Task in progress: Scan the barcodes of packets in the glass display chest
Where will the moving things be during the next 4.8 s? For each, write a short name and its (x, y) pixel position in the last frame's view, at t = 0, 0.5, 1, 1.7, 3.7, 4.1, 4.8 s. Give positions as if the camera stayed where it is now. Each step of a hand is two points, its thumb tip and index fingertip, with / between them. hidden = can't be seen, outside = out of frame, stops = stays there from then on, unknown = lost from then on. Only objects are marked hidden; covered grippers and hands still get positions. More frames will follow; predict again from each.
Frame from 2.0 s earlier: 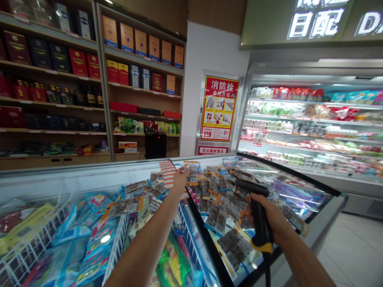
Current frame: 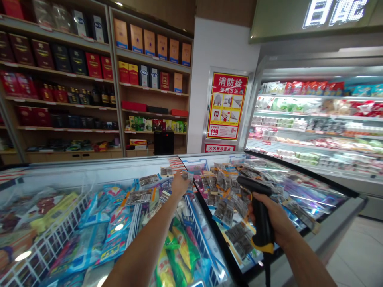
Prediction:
black and yellow barcode scanner: (260, 214) (238, 213) (240, 217) (287, 214) (259, 210) (245, 215) (253, 218)
clear snack packet with blue trim: (188, 183) (198, 167) (198, 167) (217, 162) hidden hidden hidden
orange-edged snack packet strip: (141, 197) (141, 197) (141, 197) (141, 197) (208, 170) (206, 168) hidden
left hand: (188, 180)/(182, 170) (195, 166)/(194, 163) (192, 165)/(193, 163) (211, 158)/(211, 158) (203, 167)/(202, 168) (201, 167)/(201, 168) unknown
right hand: (251, 193)/(250, 199) (228, 193)/(229, 205) (229, 199)/(228, 206) (276, 195)/(278, 202) (249, 192)/(249, 199) (234, 196)/(235, 206) (243, 196)/(242, 204)

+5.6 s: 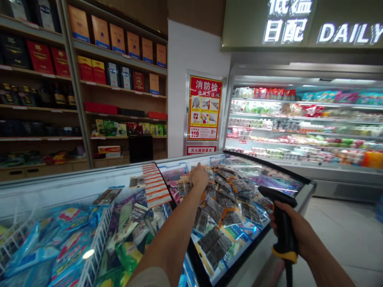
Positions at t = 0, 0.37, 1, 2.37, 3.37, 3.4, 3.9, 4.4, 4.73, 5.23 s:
black and yellow barcode scanner: (283, 222) (265, 220) (254, 220) (218, 234) (272, 227) (271, 228) (250, 222) (248, 221) (247, 223) (222, 224)
blue-edged snack packet: (108, 196) (108, 196) (157, 194) (180, 176) (208, 172) (209, 172) hidden hidden hidden hidden
small clear snack packet: (137, 182) (137, 182) (137, 182) (137, 182) (137, 182) (137, 182) (137, 182) (139, 183) (167, 190) (176, 175)
left hand: (205, 170)/(200, 163) (140, 180)/(138, 177) (159, 188)/(158, 189) (182, 171)/(180, 172) unknown
right hand: (270, 202)/(270, 207) (254, 203)/(256, 208) (242, 202)/(242, 207) (207, 211)/(206, 222) (262, 207)/(261, 214) (261, 207)/(261, 214) (240, 203)/(241, 210) (238, 203)/(240, 210) (237, 203)/(238, 211) (213, 201)/(212, 211)

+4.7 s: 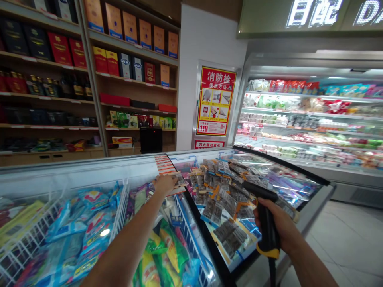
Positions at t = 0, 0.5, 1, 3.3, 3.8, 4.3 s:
black and yellow barcode scanner: (266, 218) (241, 216) (233, 221) hidden (246, 190) hidden
small clear snack packet: (180, 181) (189, 167) (190, 167) hidden hidden hidden
left hand: (177, 178)/(172, 180) (183, 162)/(183, 165) (184, 164)/(184, 167) unknown
right hand: (255, 197)/(256, 205) (232, 193)/(230, 203) (223, 199)/(222, 211) unknown

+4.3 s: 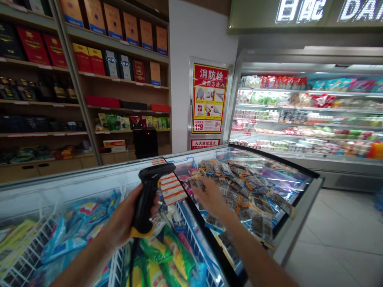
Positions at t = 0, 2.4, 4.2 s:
orange-edged snack packet strip: (196, 183) (189, 175) (191, 175)
right hand: (195, 188)/(195, 181) (194, 169)/(190, 168) (194, 169)/(192, 170)

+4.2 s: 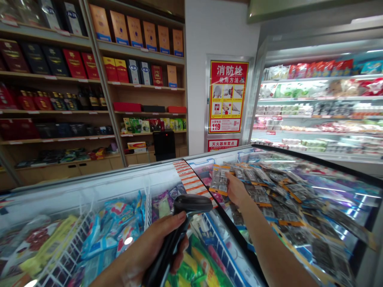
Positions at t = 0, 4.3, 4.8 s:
black and yellow barcode scanner: (175, 235) (201, 240) (197, 238)
orange-edged snack packet strip: (220, 179) (161, 207) (161, 207)
left hand: (186, 212)/(186, 235) (215, 221)/(212, 243) (210, 216)/(208, 238)
right hand: (224, 173)/(222, 173) (246, 178)/(241, 174) (244, 180)/(239, 174)

